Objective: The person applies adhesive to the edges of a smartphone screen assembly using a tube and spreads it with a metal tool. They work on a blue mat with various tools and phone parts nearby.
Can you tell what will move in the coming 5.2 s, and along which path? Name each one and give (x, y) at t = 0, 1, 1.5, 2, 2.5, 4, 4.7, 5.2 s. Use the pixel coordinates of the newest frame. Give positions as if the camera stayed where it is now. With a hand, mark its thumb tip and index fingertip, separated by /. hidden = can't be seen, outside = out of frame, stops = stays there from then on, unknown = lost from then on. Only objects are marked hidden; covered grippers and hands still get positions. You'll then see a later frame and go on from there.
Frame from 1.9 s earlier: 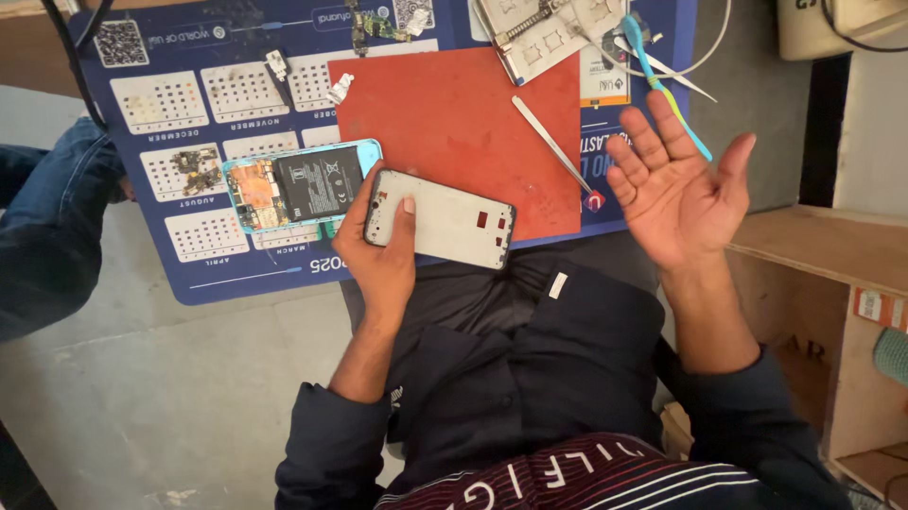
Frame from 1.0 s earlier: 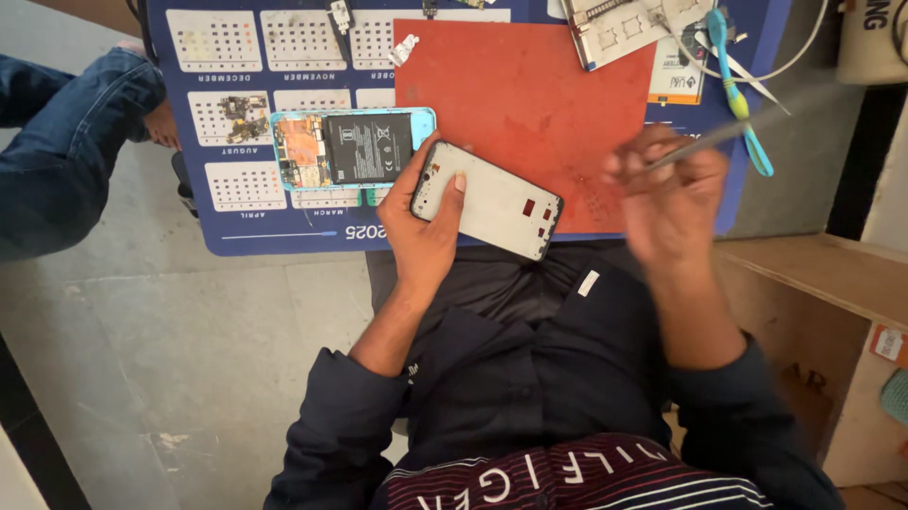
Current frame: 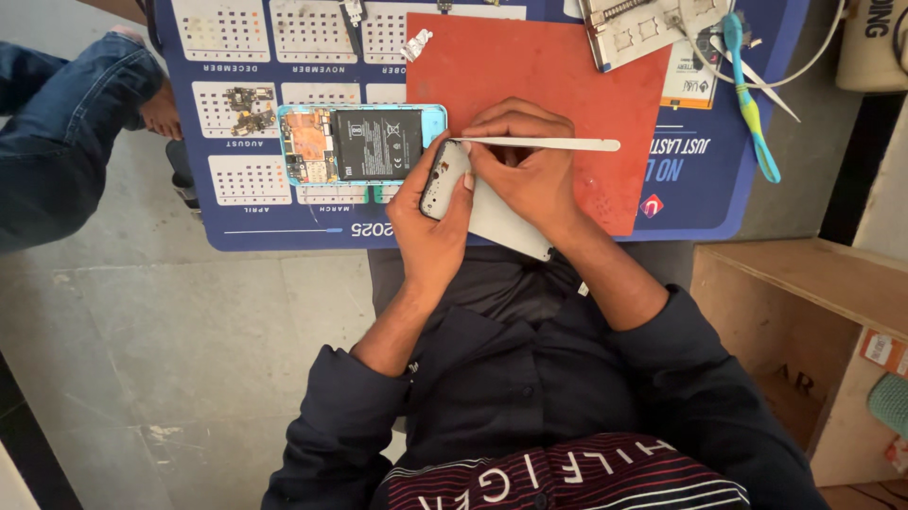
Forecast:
straight metal tweezers: (536, 142) (516, 147) (623, 173) (683, 194) (553, 191) (547, 233) (626, 242) (614, 235)
left hand: (466, 177)/(446, 133) (465, 176)/(446, 133) (466, 175)/(448, 134) (471, 174)/(457, 131) (379, 163)/(472, 103) (362, 169)/(479, 119) (392, 159)/(471, 134) (394, 157)/(470, 133)
right hand: (470, 142)/(468, 135) (462, 143)/(464, 141) (557, 180)/(563, 184) (607, 174)/(603, 159) (501, 185)/(501, 169) (499, 234)/(501, 226) (582, 227)/(585, 221) (567, 238)/(575, 225)

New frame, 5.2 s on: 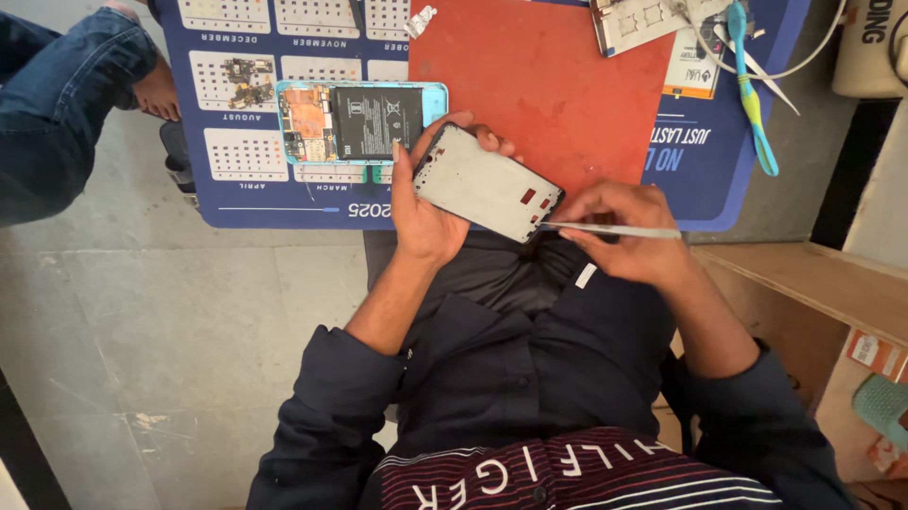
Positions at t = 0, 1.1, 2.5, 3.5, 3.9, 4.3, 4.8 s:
phone mid-frame, silver with black rim: (487, 183) (442, 213) (475, 241) (461, 234) (448, 224) (438, 224) (435, 222)
straight metal tweezers: (610, 228) (564, 179) (541, 146) (537, 148) (518, 156) (540, 149) (535, 153)
left hand: (392, 141)/(470, 119) (494, 222)/(425, 177) (527, 256)/(471, 232) (524, 250)/(450, 219) (514, 244)/(434, 203) (504, 239)/(424, 201) (499, 240)/(417, 204)
right hand: (563, 230)/(572, 217) (525, 195)/(525, 190) (514, 176)/(517, 172) (509, 174)/(510, 175) (504, 160)/(498, 147) (501, 150)/(499, 148) (496, 154)/(493, 145)

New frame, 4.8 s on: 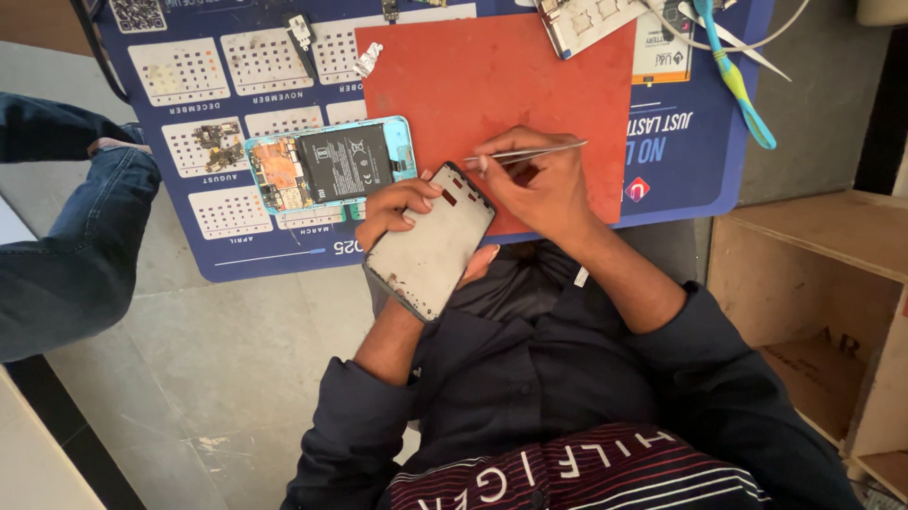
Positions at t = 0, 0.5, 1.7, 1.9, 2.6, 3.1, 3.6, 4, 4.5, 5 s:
phone mid-frame, silver with black rim: (430, 241) (423, 239) (420, 239) (419, 238) (414, 235) (424, 233) (443, 223) (444, 223) (436, 218) (438, 217)
straight metal tweezers: (526, 152) (522, 150) (498, 136) (497, 131) (488, 114) (629, 128) stops
blue and green toothbrush: (731, 71) (731, 71) (731, 71) (731, 71) (731, 71) (731, 71) (735, 55) (554, 169) (532, 172) (568, 204)
left hand: (497, 248)/(408, 227) (489, 245)/(399, 219) (485, 243)/(396, 216) (484, 240)/(398, 213) (475, 236)/(392, 210) (488, 236)/(405, 203) (508, 245)/(425, 203) (506, 242)/(419, 202) (499, 227)/(416, 188) (495, 226)/(415, 190)
right hand: (485, 160)/(481, 152) (478, 157)/(473, 145) (456, 152)/(453, 148) (462, 144)/(454, 145) (462, 141)/(462, 143) (633, 131)/(656, 129) (728, 78)/(738, 59) (560, 186)/(526, 143) (546, 203)/(506, 147) (603, 237)/(562, 179)

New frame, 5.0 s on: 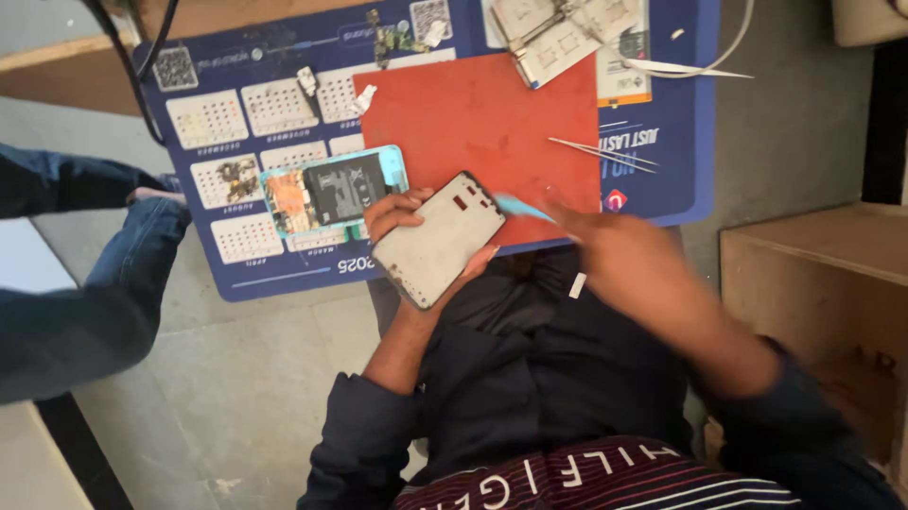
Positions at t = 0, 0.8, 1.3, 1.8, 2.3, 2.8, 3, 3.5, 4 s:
phone mid-frame, silver with black rim: (438, 239) (428, 218) (380, 253) (353, 263) (353, 268) (354, 259) (356, 257) (370, 256) (480, 156)
blue and green toothbrush: (560, 221) (641, 73) stops
left hand: (493, 246)/(416, 215) (323, 217)/(455, 143) (272, 259)/(446, 132) (217, 304)/(445, 165) (225, 320)/(445, 153) (240, 313)/(453, 129) (248, 294)/(438, 98) (272, 288)/(448, 85) (410, 150)/(454, 84)
right hand: (600, 253)/(556, 201) (621, 164)/(630, 140) (636, 147)/(645, 140) (639, 147)/(648, 138) (636, 147)/(645, 139) (636, 147)/(645, 139) (636, 147)/(645, 140) (637, 146)/(647, 139) (649, 131)/(654, 111)

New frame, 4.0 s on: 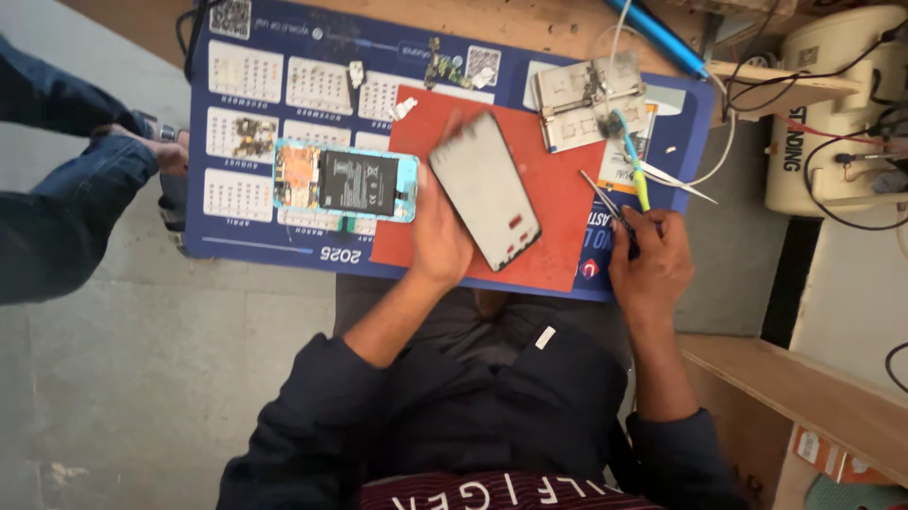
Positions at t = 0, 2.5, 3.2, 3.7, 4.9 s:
phone mid-frame, silver with black rim: (485, 191) (512, 222) stops
red and white adhesive tube: hidden hidden (778, 469) (634, 323) (604, 303)
small white tube cap: hidden hidden hidden (518, 309) (467, 272)
left hand: (417, 167)/(471, 126) (354, 82)/(310, 8) (375, 152)/(355, 110) (503, 320)/(497, 282) (461, 255)/(461, 284)
right hand: (618, 223)/(626, 208) (780, 435)/(776, 455) (784, 493)/(768, 467) (554, 343)/(581, 292) (547, 320)/(562, 265)

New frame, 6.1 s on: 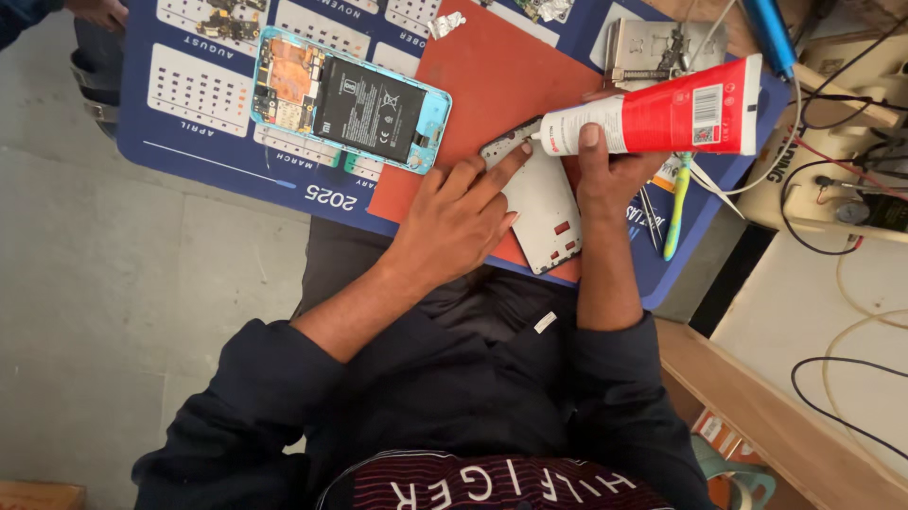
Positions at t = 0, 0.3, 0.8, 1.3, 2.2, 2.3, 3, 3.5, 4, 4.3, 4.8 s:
red and white adhesive tube: (650, 118) (645, 117) (642, 115) (643, 115) (641, 114) (638, 116) (634, 118) (632, 122) (632, 121) (634, 120) (639, 117)
right hand: (585, 107)/(628, 77) (578, 111)/(607, 85) (577, 107)/(617, 75) (576, 103)/(615, 71) (572, 104)/(603, 75) (572, 107)/(603, 77) (567, 110)/(600, 77) (561, 115)/(594, 81) (562, 115)/(593, 81) (564, 116)/(593, 82) (571, 111)/(602, 78)

